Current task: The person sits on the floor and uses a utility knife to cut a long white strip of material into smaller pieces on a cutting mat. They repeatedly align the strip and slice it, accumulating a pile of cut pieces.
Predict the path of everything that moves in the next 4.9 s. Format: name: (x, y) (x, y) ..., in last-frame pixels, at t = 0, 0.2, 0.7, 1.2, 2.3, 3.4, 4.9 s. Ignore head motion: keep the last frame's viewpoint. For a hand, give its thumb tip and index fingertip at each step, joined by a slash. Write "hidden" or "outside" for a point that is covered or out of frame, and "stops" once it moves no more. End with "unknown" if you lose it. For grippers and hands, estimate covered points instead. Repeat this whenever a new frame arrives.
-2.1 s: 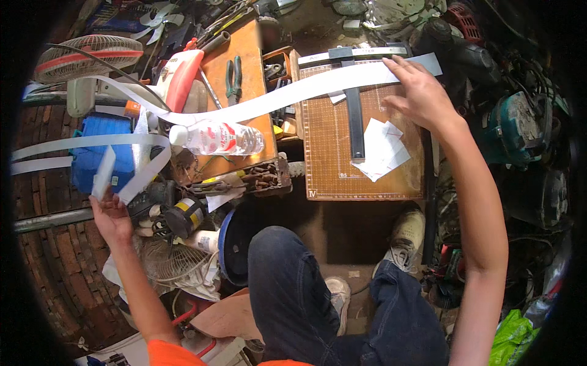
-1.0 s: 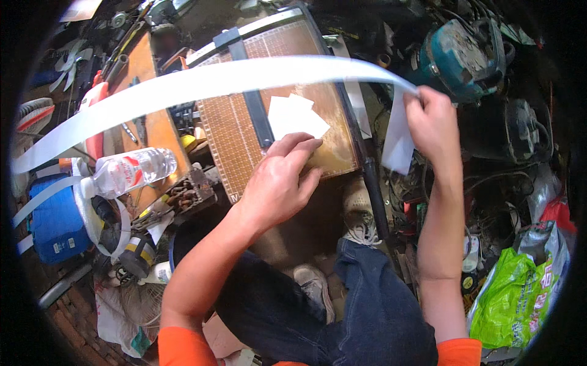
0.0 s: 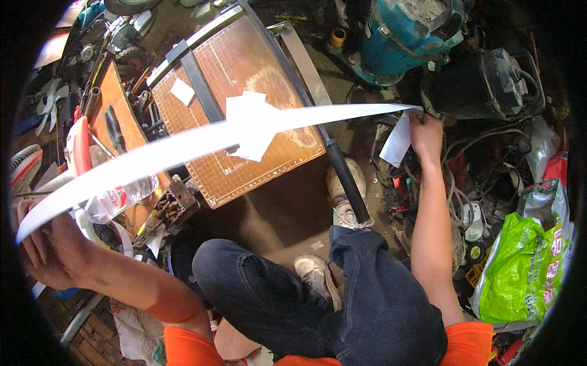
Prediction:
long wide white paper strip: (216, 137) (264, 100) (202, 43) (214, 78) (259, 142) (259, 141) (256, 125)
right hand: (410, 111)/(413, 118) (395, 114)/(393, 122) (343, 147)/(333, 160) (363, 137)/(352, 155) (330, 123)/(324, 138) (332, 121)/(326, 136) (335, 174)/(342, 111)

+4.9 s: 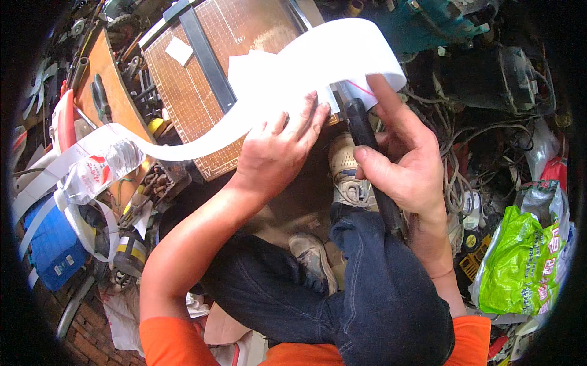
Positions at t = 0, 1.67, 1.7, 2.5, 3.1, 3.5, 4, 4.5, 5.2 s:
long wide white paper strip: (271, 84) (262, 59) (262, 60) (256, 58) (253, 59) (247, 56) (241, 78) (250, 79) (252, 82)
left hand: (304, 136)/(323, 103) (281, 150)/(301, 105) (281, 150)/(300, 105) (299, 134)/(322, 103) (299, 133)/(326, 101) (294, 134)/(320, 102) (306, 149)/(326, 111) (275, 150)/(292, 110) (275, 151)/(289, 113)
right hand: (362, 145)/(371, 79) (356, 89)/(354, 79) (356, 88)/(355, 78) (359, 89)/(356, 76) (350, 117)/(359, 82) (356, 119)/(362, 79) (350, 109)/(347, 90) (363, 92)/(369, 69) (356, 93)/(353, 92)

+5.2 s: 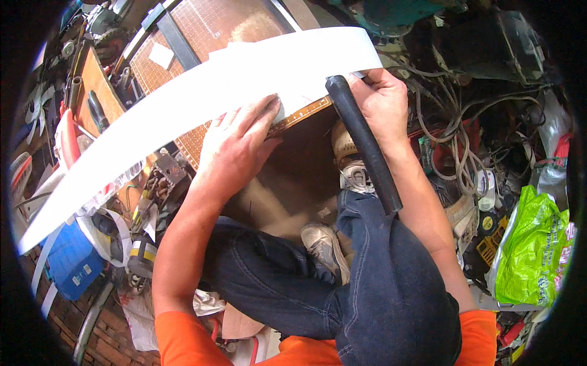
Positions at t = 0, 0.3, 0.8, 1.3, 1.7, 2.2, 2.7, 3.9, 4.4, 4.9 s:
long wide white paper strip: (234, 78) (234, 78) (227, 64) (224, 80) (209, 76) (214, 75) (374, 6) (379, 9) (222, 1) (226, 46)
left hand: (269, 144)/(277, 103) (271, 139)/(282, 100) (279, 120)/(305, 89) (281, 121)/(305, 90) (281, 121)/(307, 88) (305, 139)/(300, 84) (287, 139)/(298, 104) outside (282, 119)/(290, 85) (268, 147)/(283, 107)
right hand: (344, 73)/(342, 72) (344, 75)/(341, 71) (342, 89)/(345, 60) (335, 107)/(342, 66) (336, 106)/(347, 59) (346, 85)/(326, 67) (387, 49)/(386, 35) (366, 88)/(361, 77) (338, 85)/(336, 86) (340, 71)/(342, 80)

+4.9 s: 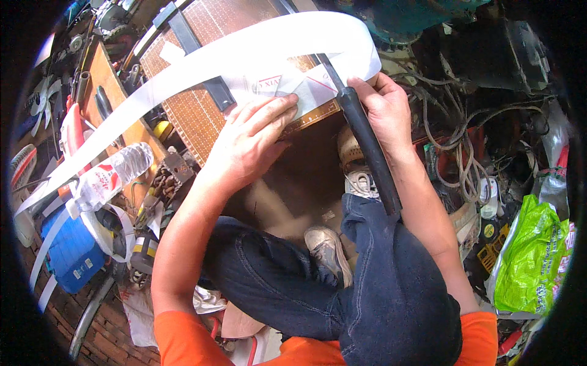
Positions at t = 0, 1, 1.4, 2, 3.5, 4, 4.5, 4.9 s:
long wide white paper strip: (238, 48) (246, 64) (242, 66) (232, 73) (50, 143) (34, 108) (72, 53) outside
left hand: (277, 149)/(293, 110) (283, 139)/(300, 108) (292, 126)/(318, 96) (297, 124)/(318, 98) (43, 138)/(50, 127) (114, 19)/(142, 10) (316, 7)/outside (261, 56)/(257, 46)
right hand: (350, 77)/(352, 86) (348, 83)/(347, 91) (349, 83)/(347, 90) (358, 147)/(372, 96) (379, 71)/(378, 59) unknown

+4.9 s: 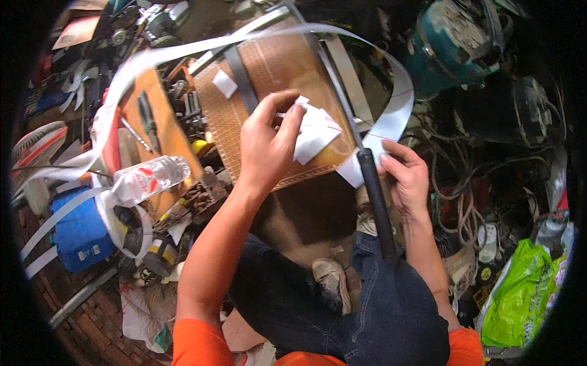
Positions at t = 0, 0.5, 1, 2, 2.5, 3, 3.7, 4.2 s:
long wide white paper strip: (257, 35) (228, 54) (226, 54) (236, 69) (254, 76) (252, 77) (267, 88) (264, 98)
left hand: (301, 107)/(298, 95) (305, 183)/(325, 158) (299, 187)/(320, 159) (315, 173)/(338, 151) (317, 170)/(343, 151) (315, 170)/(343, 153) (306, 182)/(325, 152) (304, 183)/(316, 160)
right hand: (384, 156)/(382, 143) (369, 142)/(372, 122) (371, 141)/(370, 131) (371, 142)/(371, 130) (366, 170)/(378, 129) (368, 172)/(376, 128) (369, 141)/(370, 125) (363, 143)/(361, 128)

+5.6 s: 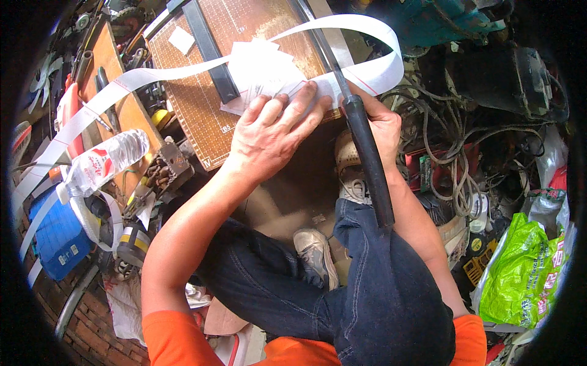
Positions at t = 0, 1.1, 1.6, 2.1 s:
long wide white paper strip: (234, 57) (237, 97) (231, 108) (191, 129)
pile of cut white paper pieces: (261, 73) (261, 73) (304, 99) (315, 125)
left hand: (291, 123)/(319, 100) (316, 140)/(312, 85) (323, 132)/(287, 61) (313, 131)/(331, 103)
right hand: (344, 99)/(343, 82) (363, 101)/(384, 43) (377, 94)/(388, 67) (369, 43)/(364, 28)

